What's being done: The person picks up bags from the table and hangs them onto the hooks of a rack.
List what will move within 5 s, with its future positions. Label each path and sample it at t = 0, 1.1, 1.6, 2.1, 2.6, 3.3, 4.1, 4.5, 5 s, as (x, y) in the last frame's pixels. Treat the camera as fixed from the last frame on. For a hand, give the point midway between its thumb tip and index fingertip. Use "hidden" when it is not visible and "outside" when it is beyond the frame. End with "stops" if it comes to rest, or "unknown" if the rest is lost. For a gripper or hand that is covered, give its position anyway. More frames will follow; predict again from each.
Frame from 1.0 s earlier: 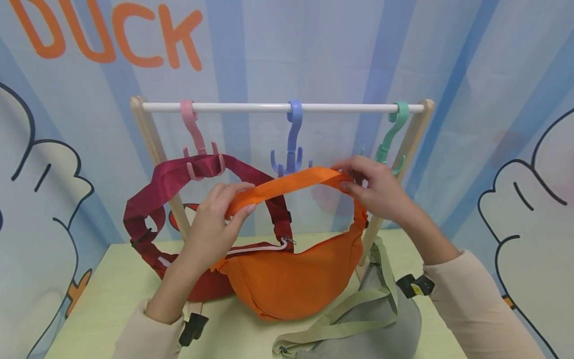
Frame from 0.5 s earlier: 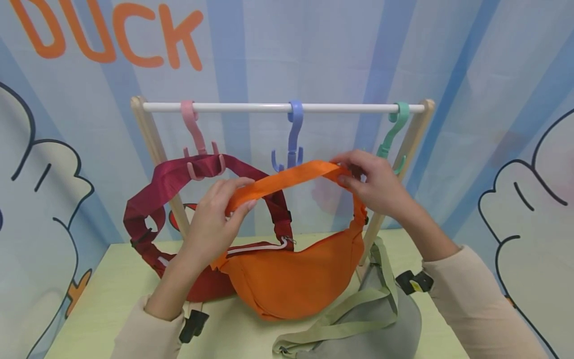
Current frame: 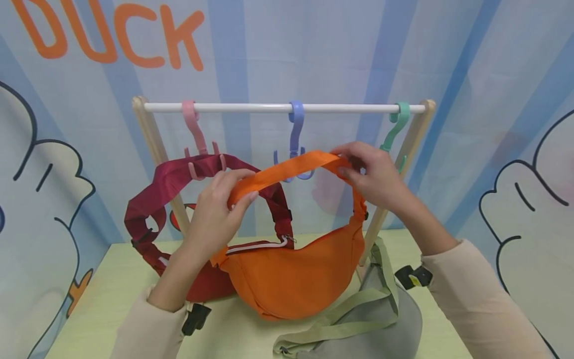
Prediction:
left hand: (258, 185) (256, 173) (258, 171) (257, 163) (256, 160) (256, 154) (259, 154) (262, 154) (266, 153)
right hand: (331, 163) (328, 158) (326, 158) (327, 158) (326, 158) (324, 162) (323, 172) (324, 177) (325, 178)

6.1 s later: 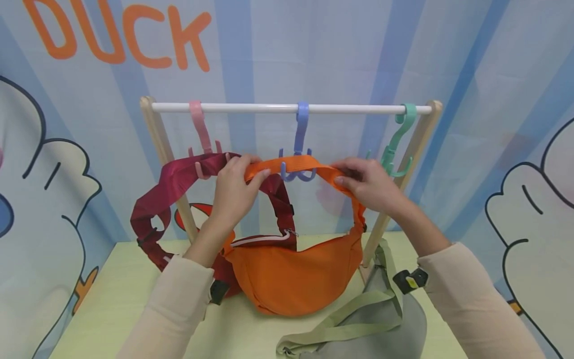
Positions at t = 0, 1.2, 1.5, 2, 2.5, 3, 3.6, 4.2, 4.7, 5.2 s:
right hand: (327, 176) (326, 168) (327, 169) (326, 170) (324, 170) stops

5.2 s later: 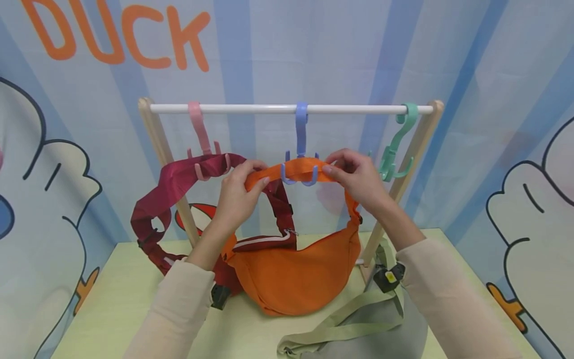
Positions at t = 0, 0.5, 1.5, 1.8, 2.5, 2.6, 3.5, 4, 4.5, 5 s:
left hand: (269, 174) (269, 176) (271, 181) (272, 184) (272, 189) (271, 190) (272, 196) (279, 203) (292, 219) (302, 237)
right hand: (321, 168) (321, 171) (322, 178) (322, 181) (326, 186) (326, 187) (334, 195) (340, 202) (346, 220) (354, 238)

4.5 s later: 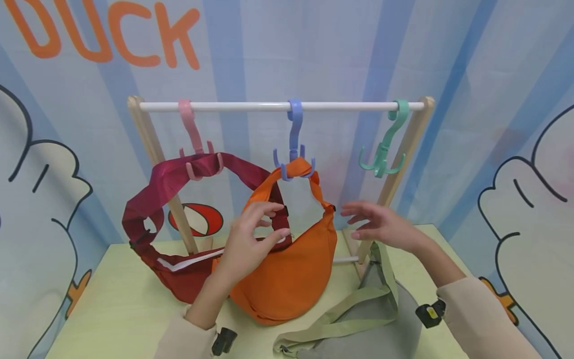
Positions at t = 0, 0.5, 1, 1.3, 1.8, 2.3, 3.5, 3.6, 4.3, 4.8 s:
left hand: (286, 218) (297, 235) (308, 257) (313, 272) (321, 295) (326, 305) (326, 311) stops
right hand: (341, 218) (348, 236) (359, 256) (364, 267) (373, 283) (377, 290) (379, 300) stops

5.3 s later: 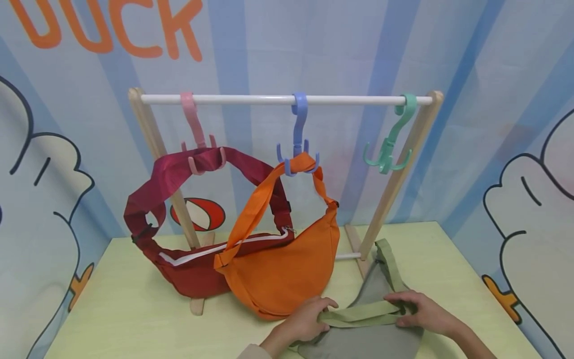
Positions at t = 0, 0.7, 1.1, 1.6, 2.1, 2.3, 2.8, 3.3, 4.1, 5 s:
left hand: (330, 307) (335, 309) (335, 306) (332, 295) (326, 282) (326, 279) (330, 272) (333, 265) (331, 258) (329, 241)
right hand: (382, 299) (382, 297) (385, 296) (389, 291) (386, 281) (384, 277) (385, 267) (387, 256) (392, 249) (395, 232)

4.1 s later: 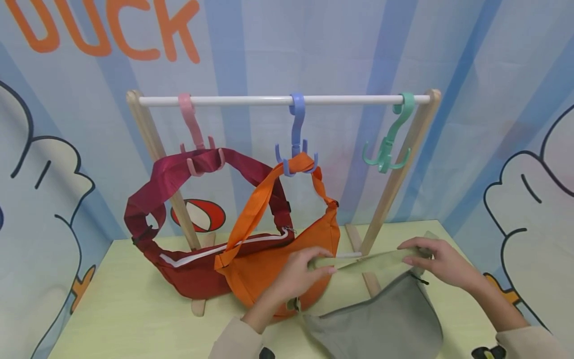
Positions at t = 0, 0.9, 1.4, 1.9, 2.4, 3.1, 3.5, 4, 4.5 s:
gray-green sling bag: (380, 323) (373, 320) (370, 318) (366, 314) (364, 311) (359, 301) (359, 284) (359, 280) (357, 264)
left hand: (331, 257) (329, 241) (329, 237) (331, 229) (332, 222) (331, 214) (333, 207) (333, 203) (335, 198)
right hand: (392, 248) (395, 231) (397, 223) (400, 217) (403, 211) (406, 200) (407, 191) (409, 185) (412, 178)

